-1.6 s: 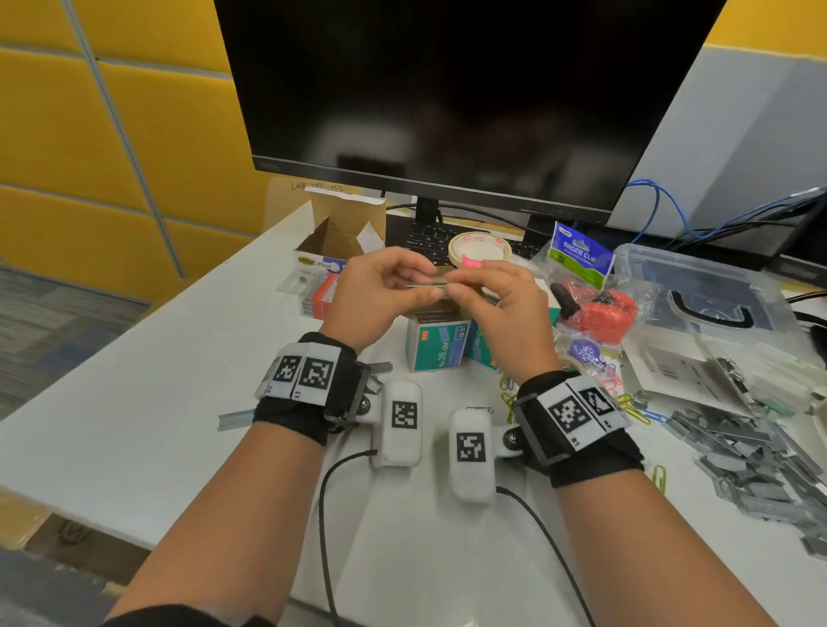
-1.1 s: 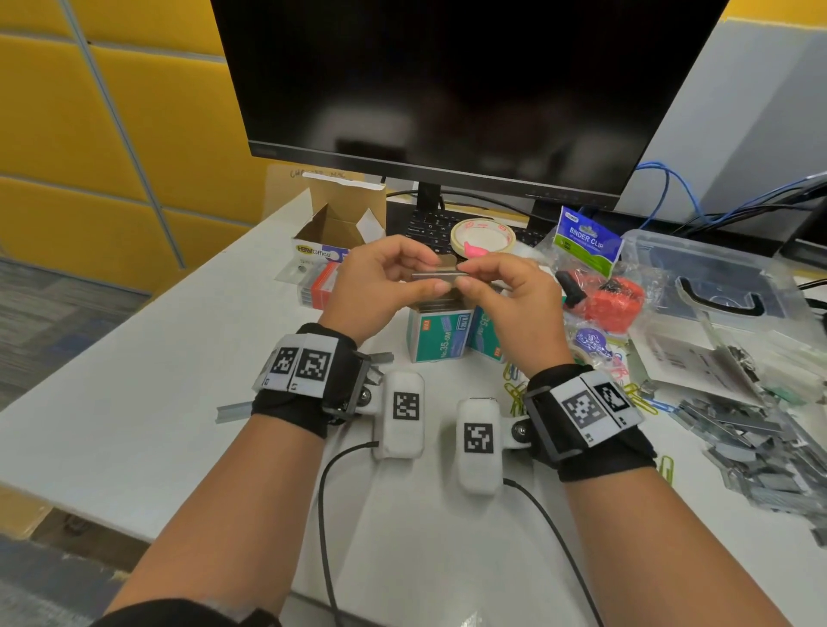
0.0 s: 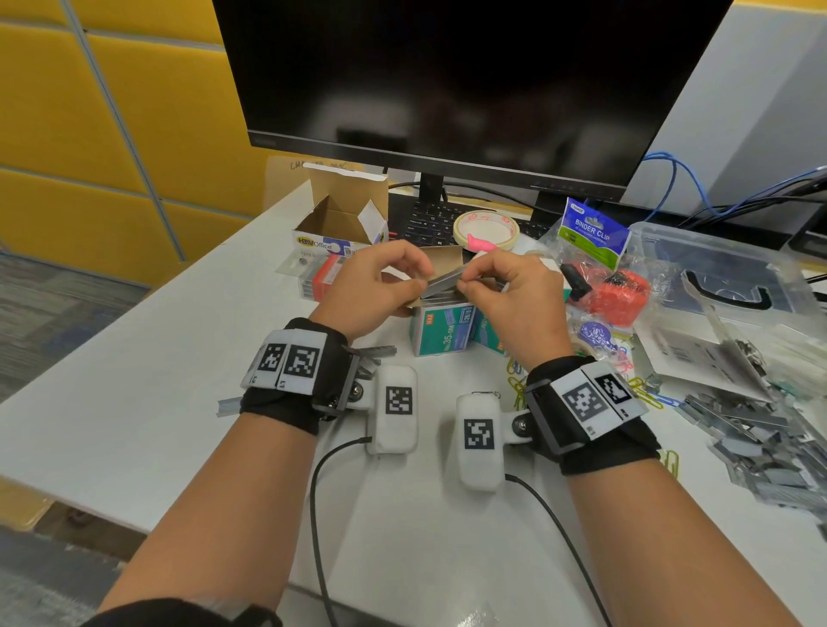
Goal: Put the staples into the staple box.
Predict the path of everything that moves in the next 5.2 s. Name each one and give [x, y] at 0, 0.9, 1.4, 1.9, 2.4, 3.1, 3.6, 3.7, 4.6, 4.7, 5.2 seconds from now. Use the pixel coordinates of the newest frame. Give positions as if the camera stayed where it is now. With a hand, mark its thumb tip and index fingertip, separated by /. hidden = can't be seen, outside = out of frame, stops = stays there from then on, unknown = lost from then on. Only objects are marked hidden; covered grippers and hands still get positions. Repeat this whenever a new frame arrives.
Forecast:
silver staple strip: hidden hidden hidden hidden hidden hidden hidden hidden hidden [314, 334] [350, 318]
left hand: [422, 277]/[433, 275] [426, 277]/[446, 256] [428, 286]/[431, 279] [435, 286]/[446, 270] [419, 279]/[426, 276] [428, 282]/[427, 279] [426, 284]/[419, 275] [429, 284]/[421, 272] [358, 264]/[376, 260] [316, 277]/[334, 267] [335, 317]/[320, 320]
right hand: [465, 277]/[459, 276] [477, 278]/[460, 261] [475, 278]/[460, 259] [472, 280]/[457, 263] [470, 273]/[460, 261] [466, 274]/[460, 270] [462, 277]/[450, 272] [455, 284]/[441, 285] [460, 279]/[446, 273] stops

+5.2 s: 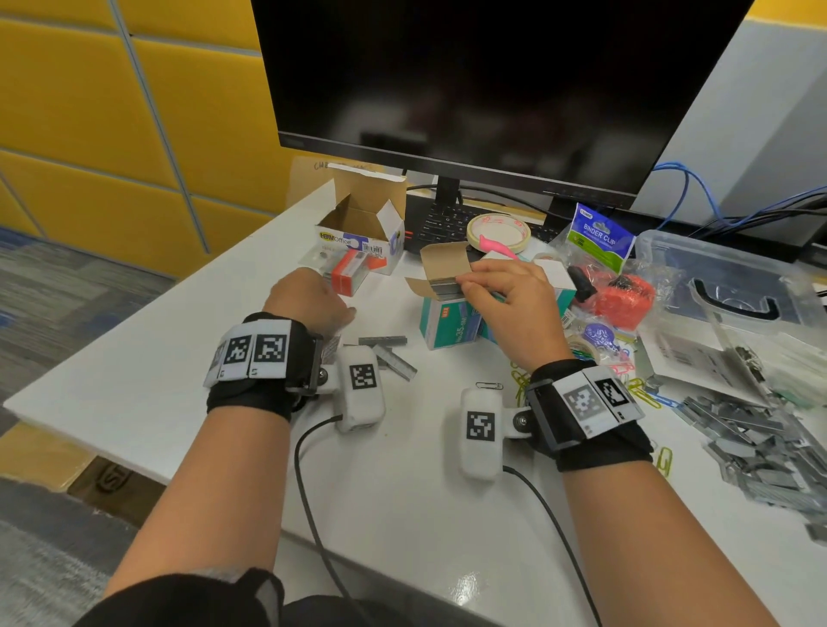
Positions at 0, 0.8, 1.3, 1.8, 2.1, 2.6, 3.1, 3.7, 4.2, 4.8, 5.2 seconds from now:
silver staple strip: [366, 307] [435, 278] [439, 268] [455, 263] [472, 257] [470, 261] [469, 263] [457, 283] [459, 283] [460, 283] [454, 285]
silver staple strip: [382, 340] [382, 340] [390, 343] [410, 257] [442, 258] [465, 260] [464, 261] [454, 284] [456, 284] [458, 283] [451, 286]
left hand: [352, 307]/[337, 310] [437, 249]/[446, 271] [396, 345]/[390, 338] [397, 245]/[407, 254] [428, 243]/[438, 252] [456, 248]/[450, 259] [461, 255]/[444, 260] [435, 249]/[426, 234] [448, 278]/[438, 246] stops
right hand: [469, 275]/[457, 270] [453, 272]/[451, 248] [467, 267]/[462, 259] [481, 263]/[476, 250] [489, 258]/[482, 247] [483, 260]/[486, 240] [481, 268]/[482, 244] [484, 276]/[473, 261] [478, 277]/[471, 267] [494, 279]/[472, 272] [481, 289]/[455, 283]

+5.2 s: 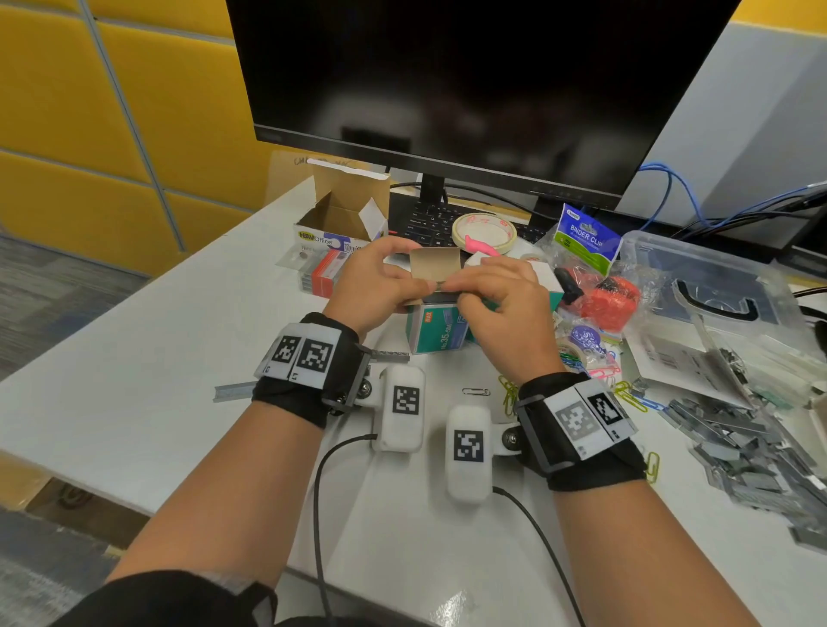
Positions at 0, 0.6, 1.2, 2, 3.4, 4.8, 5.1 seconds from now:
silver staple strip: [389, 356] [389, 356] [383, 308] [435, 278] [435, 272] [424, 279] [431, 278]
silver staple strip: hidden [347, 355] [347, 355] [347, 355] [397, 265] [417, 279] [428, 279]
left hand: [434, 281]/[421, 247] [388, 311]/[388, 313] [387, 300]/[386, 309] [423, 269]/[430, 263] [398, 267]/[391, 256] [414, 281]/[418, 267] [408, 275]/[416, 261]
right hand: [467, 293]/[440, 286] [464, 294]/[440, 290] [466, 296]/[438, 283] [445, 276]/[432, 283] [463, 266]/[456, 288] [444, 280]/[442, 257] [456, 279]/[458, 252]

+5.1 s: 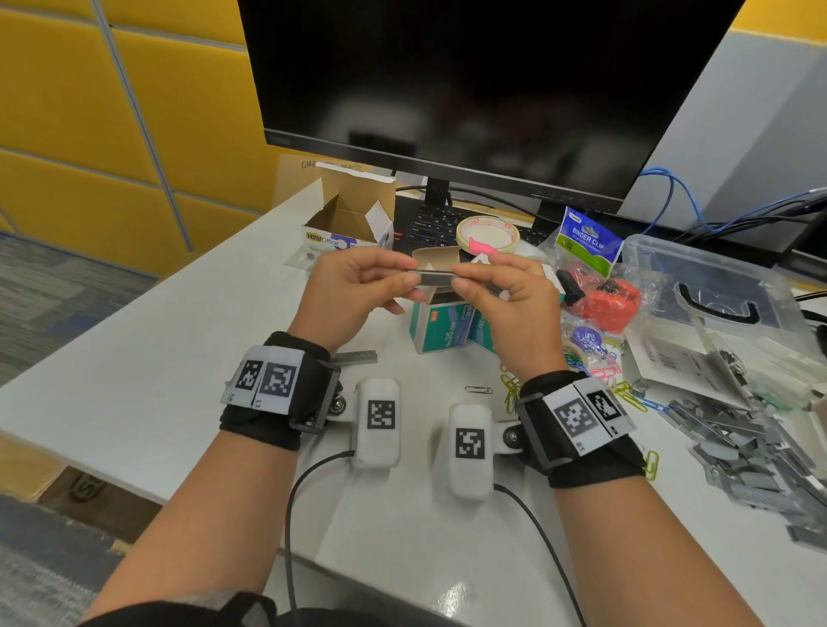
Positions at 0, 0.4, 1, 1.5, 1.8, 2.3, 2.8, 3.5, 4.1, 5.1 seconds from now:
silver staple strip: [435, 278] [461, 274] [451, 284] [443, 293] [445, 291] [440, 290] [433, 287] hidden hidden hidden
silver staple strip: [433, 278] [458, 275] [449, 285] [442, 294] [443, 292] [439, 292] hidden hidden hidden hidden
silver staple strip: hidden hidden hidden hidden hidden hidden hidden hidden [414, 272] [447, 264]
silver staple strip: [354, 358] [354, 358] [354, 358] [354, 358] [354, 358] [354, 358] [354, 358] [354, 358] [354, 358] [363, 298]
left hand: [413, 275]/[421, 261] [417, 266]/[418, 228] [430, 286]/[416, 271] [423, 288]/[415, 274] [419, 289]/[436, 297] [419, 292]/[440, 294] [404, 270]/[414, 266] [380, 323]/[376, 323] [417, 269]/[405, 252] [369, 299]/[361, 297]
right hand: [460, 279]/[462, 253] [488, 269]/[488, 250] [482, 271]/[471, 261] [465, 284]/[461, 271] [468, 284]/[459, 277] [460, 283]/[445, 280] [454, 276]/[439, 282] [455, 276]/[439, 282] [450, 277]/[443, 257] [477, 267]/[472, 246]

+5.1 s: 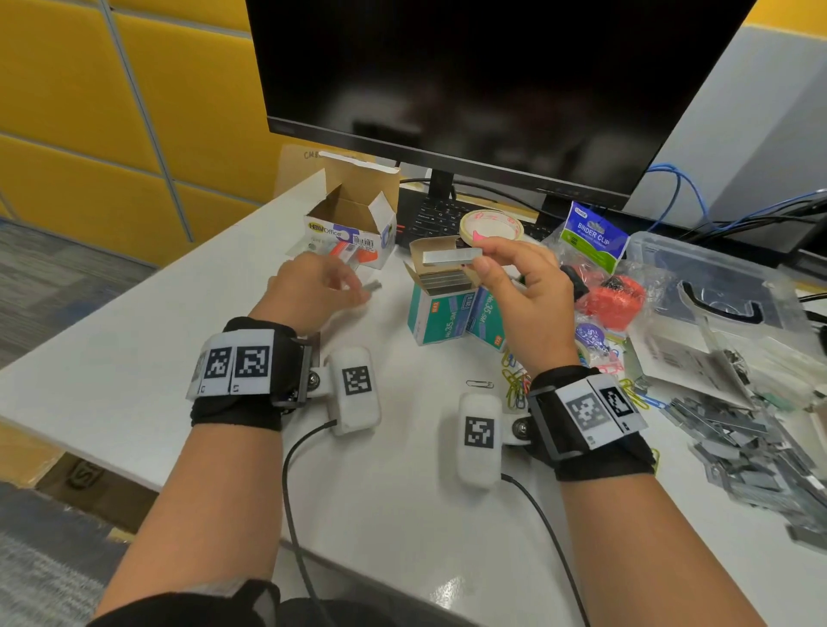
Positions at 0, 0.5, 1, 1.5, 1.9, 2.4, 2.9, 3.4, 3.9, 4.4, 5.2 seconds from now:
silver staple strip: [451, 256] [452, 258] [437, 261] [431, 272] [437, 271] [441, 265] [446, 277] [444, 286] [439, 284] [433, 282] hidden
silver staple strip: [366, 288] [399, 269] [399, 265] [424, 271] [434, 271] [438, 266] [444, 278] [442, 287] [438, 285] [432, 285] hidden
silver staple strip: hidden hidden hidden hidden hidden hidden hidden hidden hidden [313, 351] [407, 293]
left hand: [371, 291]/[363, 289] [411, 275]/[408, 251] [421, 268]/[407, 228] [425, 277]/[417, 224] [423, 271]/[417, 243] [411, 262]/[417, 248] [430, 284]/[432, 247] [423, 287]/[433, 282] [424, 291]/[439, 288] [312, 303]/[313, 287] [403, 283]/[407, 269]
right hand: [481, 260]/[476, 239] [484, 259]/[477, 239] [470, 268]/[460, 248] [464, 270]/[449, 252] [468, 268]/[459, 250] [472, 267]/[463, 252] [485, 273]/[471, 264] [468, 280]/[461, 268] [470, 295]/[437, 278] [471, 298]/[440, 277] [458, 289]/[440, 260]

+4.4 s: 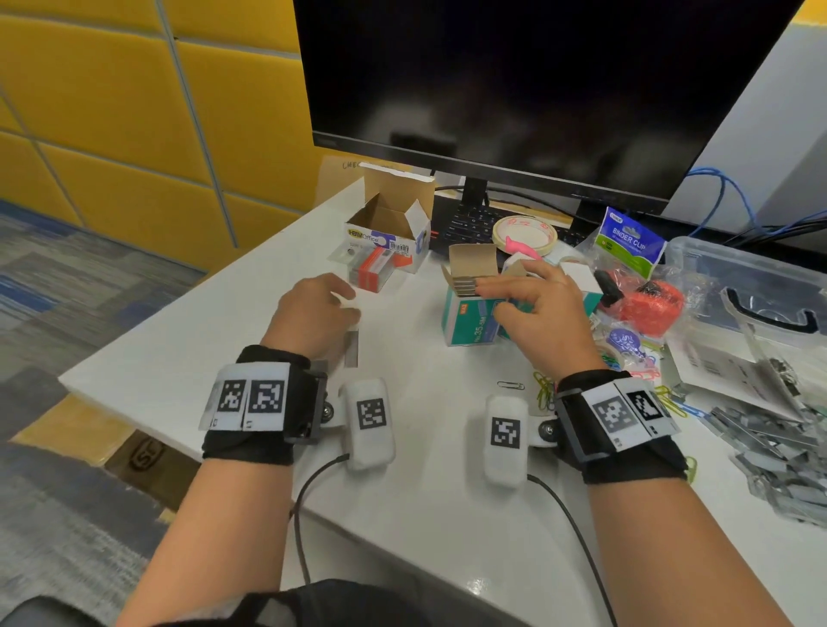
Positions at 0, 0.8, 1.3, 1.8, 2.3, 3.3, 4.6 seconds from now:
silver staple strip: [351, 349] [441, 295] [465, 295] [469, 294] [483, 274] [507, 262] [469, 274]
left hand: [352, 305]/[353, 289] [438, 286]/[442, 272] [444, 308]/[441, 287] [320, 369]/[330, 352] [463, 274]/[468, 242] [459, 269]/[470, 258] [461, 266]/[482, 242]
right hand: [503, 301]/[473, 280] [491, 293]/[473, 265] [488, 276]/[483, 288] [494, 271]/[488, 288] [511, 258]/[504, 279] [538, 244]/[514, 267] [486, 264]/[470, 294]

